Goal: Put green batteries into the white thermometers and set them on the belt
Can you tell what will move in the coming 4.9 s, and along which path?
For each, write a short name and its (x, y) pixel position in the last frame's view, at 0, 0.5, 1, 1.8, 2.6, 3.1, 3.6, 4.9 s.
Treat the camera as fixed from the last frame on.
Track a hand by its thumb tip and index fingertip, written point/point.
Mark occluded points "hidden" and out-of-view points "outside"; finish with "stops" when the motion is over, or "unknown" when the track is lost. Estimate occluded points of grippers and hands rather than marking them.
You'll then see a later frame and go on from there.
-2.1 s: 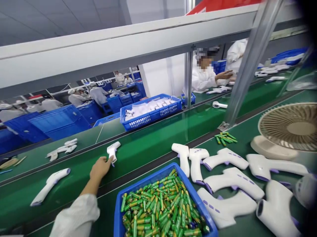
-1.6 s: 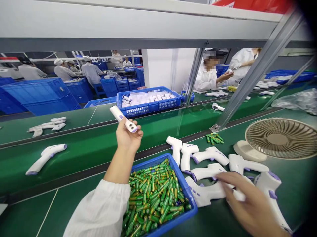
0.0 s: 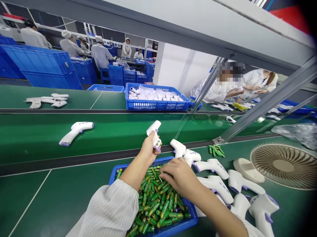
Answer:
white and purple thermometer: (155, 133) (159, 129) (164, 135) (156, 126) stops
white and purple thermometer: (76, 131) (76, 131) (76, 131) (76, 131) (150, 131) (144, 135) (148, 134) (144, 127)
left hand: (154, 131)/(158, 136) (160, 129)/(161, 133) (158, 135)/(164, 140) (137, 122)/(135, 120) (154, 129)/(157, 135) (146, 130)/(152, 135) (153, 130)/(156, 136) (150, 127)/(149, 134)
right hand: (161, 173)/(161, 173) (165, 146)/(169, 143) (168, 147)/(169, 136) (162, 167)/(159, 164) (168, 150)/(166, 145) (161, 166)/(160, 168) (167, 155)/(162, 154) (161, 150)/(158, 145)

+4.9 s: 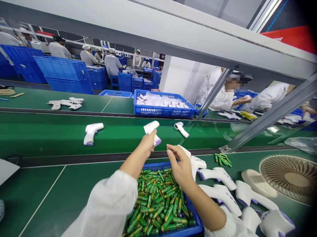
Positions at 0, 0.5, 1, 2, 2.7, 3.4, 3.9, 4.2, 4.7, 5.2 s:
white and purple thermometer: (152, 130) (141, 125) stops
white and purple thermometer: (92, 132) (102, 129) (156, 129) (162, 139) (152, 137) (156, 135) (163, 138) (160, 136) (146, 126) (161, 126)
white and purple thermometer: (185, 152) (185, 152) (185, 152) (185, 152) (185, 152) (185, 152) (185, 152) (185, 152) (184, 152) (153, 133)
left hand: (156, 131)/(156, 137) (103, 136)/(92, 135) (156, 123)/(161, 132) (162, 137)/(167, 144) (151, 134)/(157, 140) (160, 133)/(163, 141) (163, 137)/(167, 146) (162, 137)/(164, 146) (149, 134)/(147, 130) (156, 128)/(157, 132)
right hand: (167, 153)/(164, 148) (150, 184)/(149, 181) (150, 190)/(150, 187) (167, 154)/(167, 157) (157, 178)/(164, 182) (170, 152)/(169, 152) (167, 150)/(166, 145) (166, 151)/(164, 149) (180, 151)/(182, 145) (172, 163)/(168, 161)

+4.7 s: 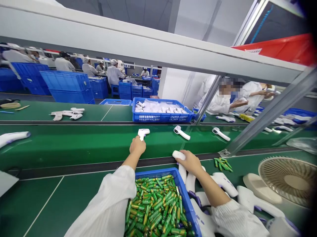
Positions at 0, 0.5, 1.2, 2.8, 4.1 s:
white and purple thermometer: (143, 134) (153, 134) stops
white and purple thermometer: (180, 159) (146, 140) (150, 140) (160, 146) (146, 134)
white and purple thermometer: (10, 138) (10, 138) (10, 138) (10, 138) (93, 134)
left hand: (147, 142)/(144, 138) (152, 135)/(153, 139) (150, 138)/(158, 143) (156, 142)/(162, 147) (96, 135)/(94, 134)
right hand: (179, 158)/(180, 152) (167, 170)/(163, 168) (162, 162)/(163, 168) (163, 159)/(166, 153) (155, 184)/(155, 183)

